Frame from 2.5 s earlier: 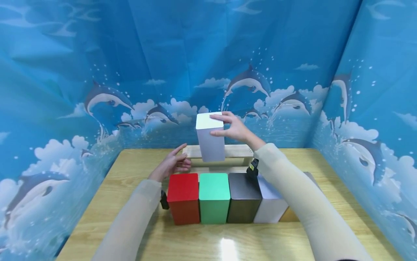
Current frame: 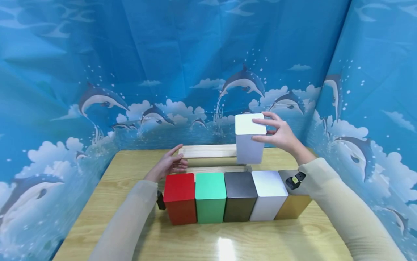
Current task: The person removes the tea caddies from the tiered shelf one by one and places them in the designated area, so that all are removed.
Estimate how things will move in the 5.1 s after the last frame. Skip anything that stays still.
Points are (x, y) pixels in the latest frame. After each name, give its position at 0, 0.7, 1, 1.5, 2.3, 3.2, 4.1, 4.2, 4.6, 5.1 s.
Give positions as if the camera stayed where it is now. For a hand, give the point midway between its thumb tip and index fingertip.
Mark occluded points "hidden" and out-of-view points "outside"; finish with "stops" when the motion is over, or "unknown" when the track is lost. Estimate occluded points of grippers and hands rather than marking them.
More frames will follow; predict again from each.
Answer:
white rectangular tea caddy: (250, 138) (269, 137) (277, 137) (290, 143) (314, 153) (323, 171) (328, 191) stops
right hand: (254, 128) (275, 127) (283, 128) (297, 133) (324, 144) (333, 163) (339, 179) (340, 180) (342, 184) (340, 187)

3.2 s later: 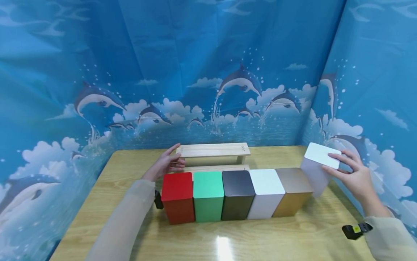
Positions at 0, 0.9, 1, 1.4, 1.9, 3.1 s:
white rectangular tea caddy: (319, 169) (323, 189) (324, 190) (326, 192) (324, 191) (319, 191)
right hand: (329, 161) (334, 177) (335, 178) (338, 182) (336, 184) (329, 183)

